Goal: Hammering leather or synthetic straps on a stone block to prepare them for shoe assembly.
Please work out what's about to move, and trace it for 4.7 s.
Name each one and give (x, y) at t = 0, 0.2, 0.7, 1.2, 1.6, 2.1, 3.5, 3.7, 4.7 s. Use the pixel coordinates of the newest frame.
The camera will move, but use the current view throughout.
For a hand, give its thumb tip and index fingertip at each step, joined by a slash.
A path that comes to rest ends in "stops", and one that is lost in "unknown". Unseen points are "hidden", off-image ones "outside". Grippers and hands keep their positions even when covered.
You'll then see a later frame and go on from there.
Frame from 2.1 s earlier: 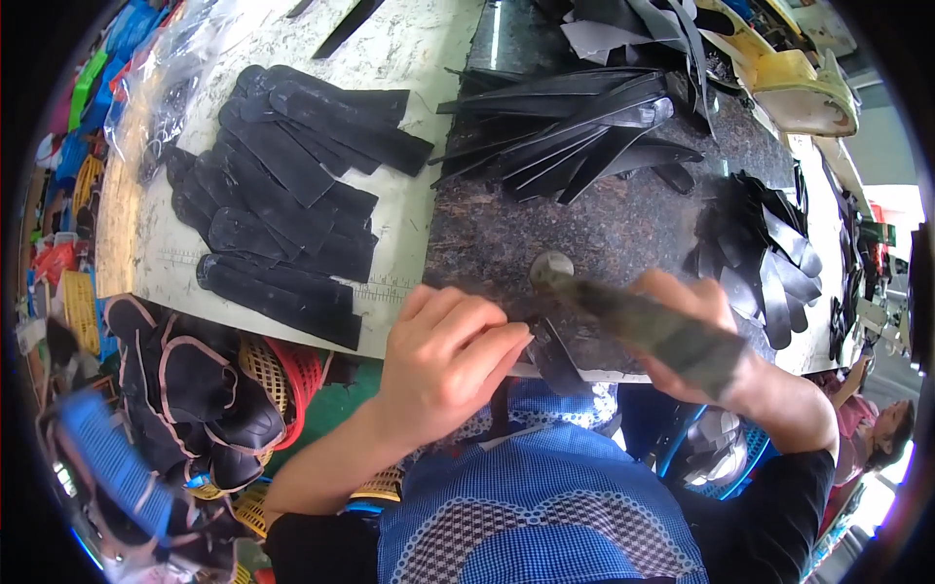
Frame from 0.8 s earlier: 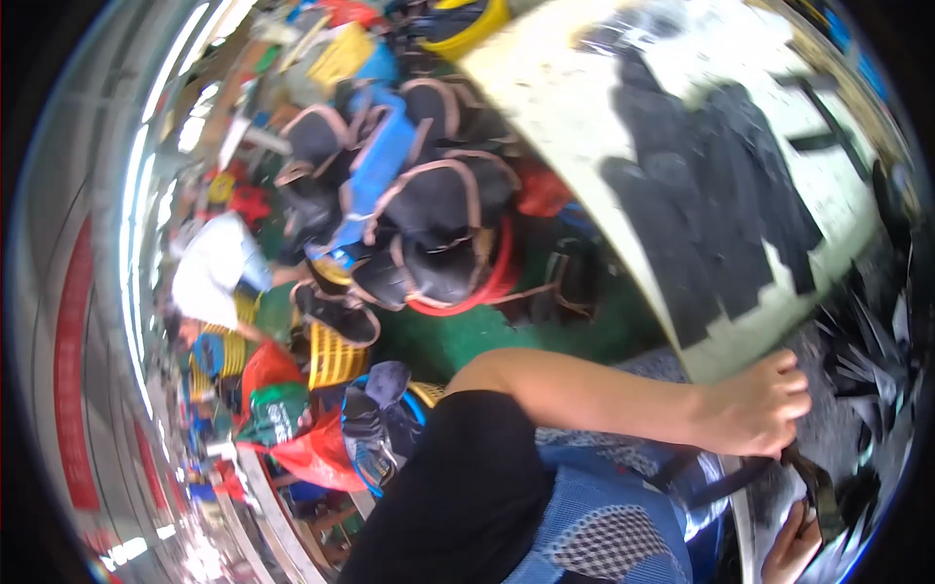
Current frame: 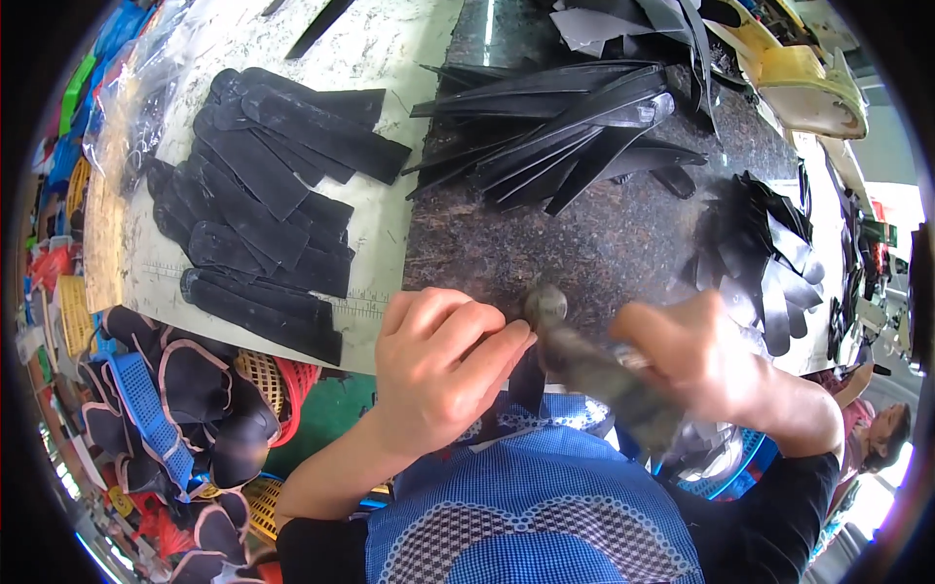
metal cobbler's hammer: (602, 372) (621, 361) (604, 382) (700, 278) (646, 342) (627, 360) (707, 252) (687, 214) (690, 222)
black leather strap: (526, 380) (527, 381) (528, 385) (523, 352) (516, 351) (520, 349) hidden hidden hidden
left hand: (516, 343)/(516, 330) (513, 348)/(512, 334) (511, 350)/(515, 335) (545, 307)/(549, 296) (537, 322)/(560, 299) (528, 328)/(548, 312) (565, 315)/(561, 299) (586, 281)/(568, 268) (592, 254)/(586, 237)
right hand: (611, 363)/(631, 342) (611, 362)/(627, 340) (607, 365)/(625, 344) (661, 321)/(665, 299) (634, 354)/(656, 322) (637, 345)/(643, 325) (700, 291)/(695, 266) (691, 262)/(703, 279) (692, 254)/(718, 282)

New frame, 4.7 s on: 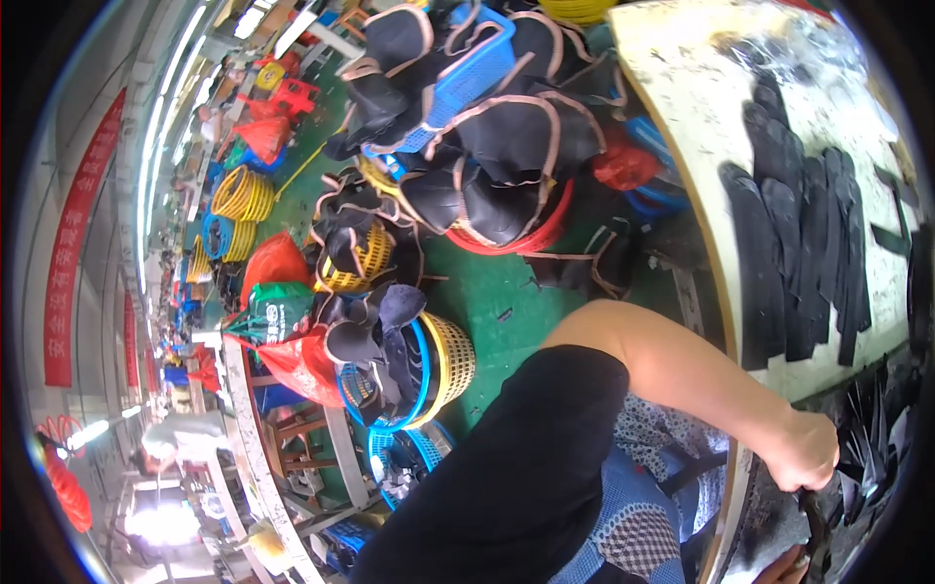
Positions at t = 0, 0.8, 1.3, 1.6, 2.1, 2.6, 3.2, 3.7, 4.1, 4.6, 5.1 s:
metal cobbler's hammer: (815, 533) (794, 537) (792, 528) (760, 521) (755, 513) (810, 564) (795, 571) (798, 566) (820, 541) outside (773, 578)
black leather strap: hidden (791, 480) (788, 473) (793, 468) (784, 462) (809, 460) (851, 465) stops
black leather strap: (844, 255) (844, 255) (844, 255) (844, 255) (844, 255) (844, 255) (844, 255) (835, 272) (817, 459) (785, 511) (770, 517)
left hand: (793, 487)/(798, 478) (765, 454)/(785, 462) (758, 453)/(778, 456) (756, 449)/(775, 451) (737, 463)/(745, 462) (773, 467)/(793, 462) (865, 433)/(885, 422) (842, 271)/(848, 265) (815, 444)/(831, 436) (786, 504)/(797, 510) (776, 506)/(788, 516)
right hand: (800, 545)/(781, 571) (771, 528)/(787, 521) (772, 519)/(783, 514) (765, 519)/(779, 515) (770, 506)/(782, 513) (797, 560)/(773, 565) (777, 582)/(767, 576) (782, 573)/(765, 572) (780, 573)/(787, 545) outside/(761, 578) (764, 576)/(777, 576)

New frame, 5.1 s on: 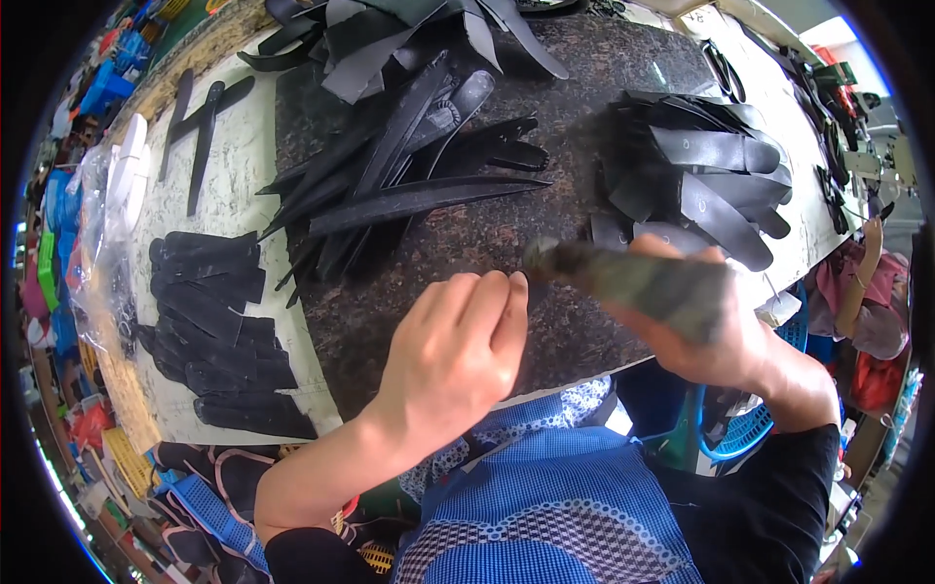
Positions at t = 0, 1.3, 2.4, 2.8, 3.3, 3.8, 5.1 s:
metal cobbler's hammer: (636, 280) (575, 335) (564, 302) (532, 380) (513, 378) (490, 396) (512, 387)
black leather strap: (514, 328) (479, 335) (472, 326) (470, 328) (467, 331) (457, 335) (467, 371)
left hand: (498, 321)/(518, 291) (449, 370)/(451, 346) (424, 379)/(433, 354) (417, 384)/(409, 369) (410, 396)/(401, 384) (407, 404)/(394, 393) (413, 394)/(393, 385)
right hand: (626, 302)/(629, 278) (570, 361)/(564, 331) (552, 346)/(543, 315) (528, 364)/(522, 352) (517, 375)/(504, 348) (485, 386)/(484, 364) (509, 397)/(508, 374)

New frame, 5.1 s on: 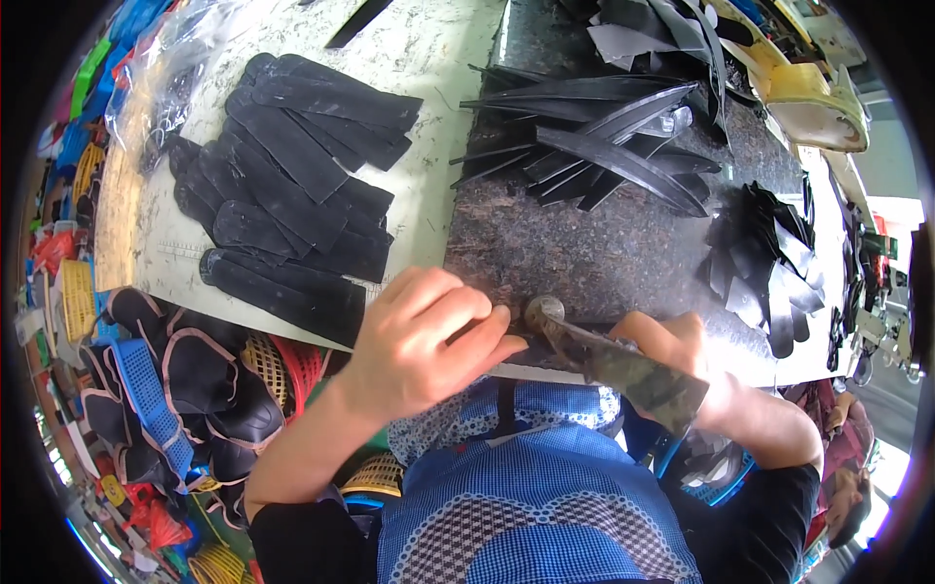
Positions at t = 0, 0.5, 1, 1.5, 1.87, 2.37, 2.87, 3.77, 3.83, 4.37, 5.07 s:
metal cobbler's hammer: (617, 365) (612, 362) (632, 356) (654, 342) (613, 369) (620, 377) (638, 347) (609, 388) (610, 386) (692, 309) (643, 353)
black leather strap: (584, 336) (563, 353) (559, 355) (568, 365) (541, 369) (541, 372) (555, 367) (543, 385) (544, 389) (535, 362) (533, 380)
left hand: (503, 341)/(503, 323) (504, 343)/(509, 333) (506, 353)/(512, 338) (511, 344)/(518, 329) (521, 350)/(524, 339) (520, 354)/(525, 344) (529, 357)/(530, 347) (527, 359)/(533, 344) (525, 358)/(527, 341) (560, 305)/(569, 290) (553, 321)/(566, 302)
right hand: (607, 374)/(621, 351) (608, 364)/(622, 344) (600, 361)/(617, 341) (619, 363)/(634, 341) (614, 361)/(629, 336) (607, 366)/(626, 345) (614, 363)/(629, 341) (615, 369)/(631, 353) (615, 368)/(631, 352) (665, 331)/(679, 317) (650, 341)/(668, 326)

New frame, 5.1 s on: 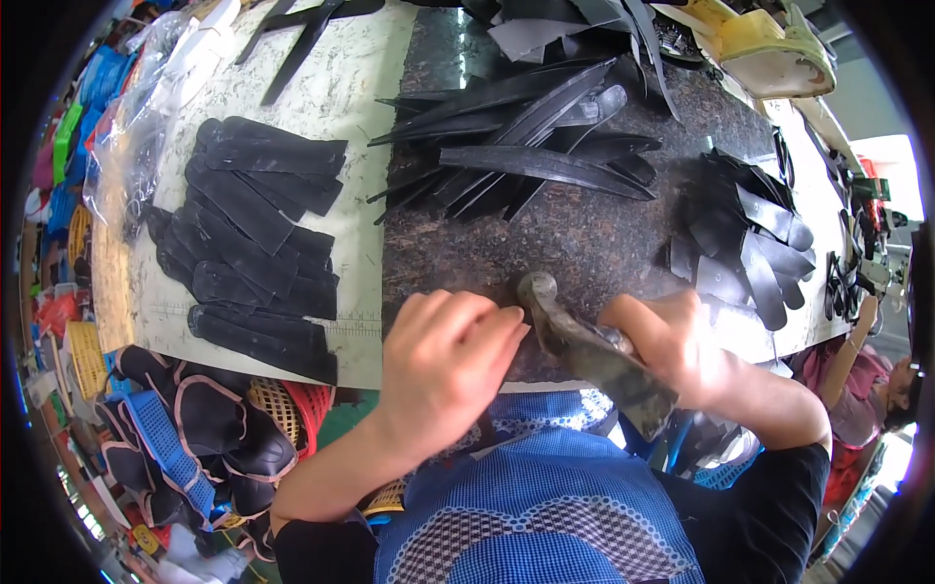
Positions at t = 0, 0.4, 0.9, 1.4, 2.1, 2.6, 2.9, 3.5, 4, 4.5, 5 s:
metal cobbler's hammer: (599, 355) (692, 240) (646, 253) (629, 286) (640, 288) (621, 300) (581, 351) (557, 301) (528, 366) (526, 340) (716, 243)
black leather strap: (489, 394) (536, 292) (540, 291) (528, 306) (532, 293) (515, 305) (528, 296) (511, 301) (507, 307) (525, 282) (564, 91)
left hand: (505, 333)/(511, 315) (528, 283)/(539, 267) (515, 304)/(538, 272) (511, 307)/(519, 293) (498, 324)/(516, 292) (473, 357)/(482, 323) (464, 369)/(473, 335) (451, 375)/(449, 359) (447, 384)/(438, 377) (468, 385)/(443, 383) (492, 178)/(516, 149)
right hand: (607, 342)/(623, 324) (652, 280)/(644, 255) (641, 301)/(646, 277) (626, 309)/(625, 291) (610, 316)/(611, 283) (598, 326)/(598, 300) (584, 345)/(583, 314) (557, 347)/(553, 320) (531, 374)/(539, 351) (535, 358)/(549, 355) (720, 270)/(702, 293)

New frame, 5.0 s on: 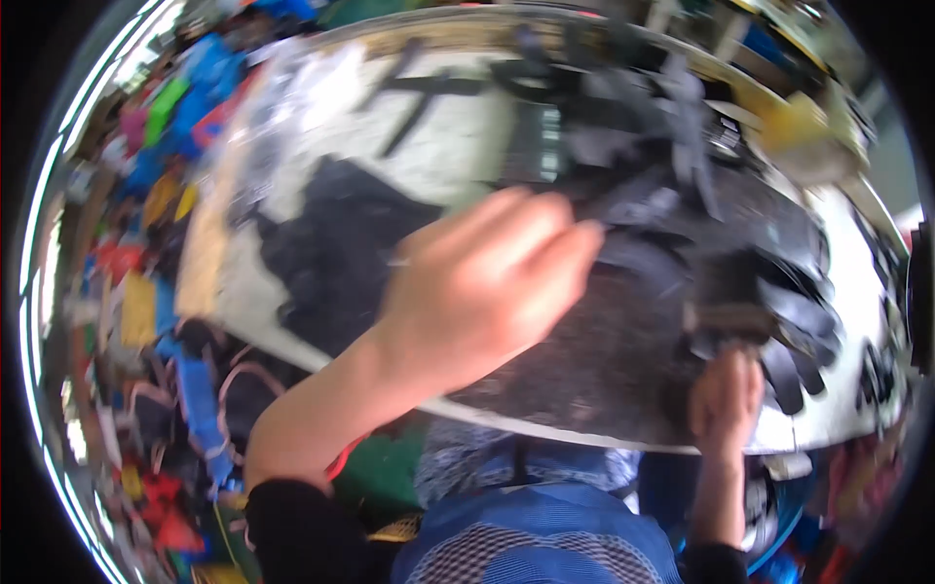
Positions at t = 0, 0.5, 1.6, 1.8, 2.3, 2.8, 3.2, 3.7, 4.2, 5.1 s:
metal cobbler's hammer: (738, 328) (736, 320) (425, 207) (413, 213) (668, 351) (686, 383) (689, 384) (669, 420) (683, 382) (662, 382)
black leather strap: (614, 197) (575, 183) stops
black leather strap: (383, 193) (387, 206) (261, 134) (163, 188) (549, 429) (613, 354) (628, 362) (601, 371) (610, 361) (588, 358)
left hand: (555, 258)/(573, 240) (384, 213)/(390, 191) (264, 122)/(268, 115) (161, 172)/(167, 156) (583, 416)/(581, 401) (613, 358)/(629, 336) (600, 369)/(623, 354) (574, 380)/(599, 363) (582, 363)/(605, 348) (539, 392)/(556, 373)
right hand: (738, 353)/(720, 373) (724, 351)/(712, 352) (438, 235)/(469, 230) (429, 238)/(461, 234) (602, 399)/(631, 385) (678, 415)/(688, 390) (689, 395)/(699, 374) (662, 421)/(674, 401) (673, 387)/(681, 380) (636, 416)/(643, 387)

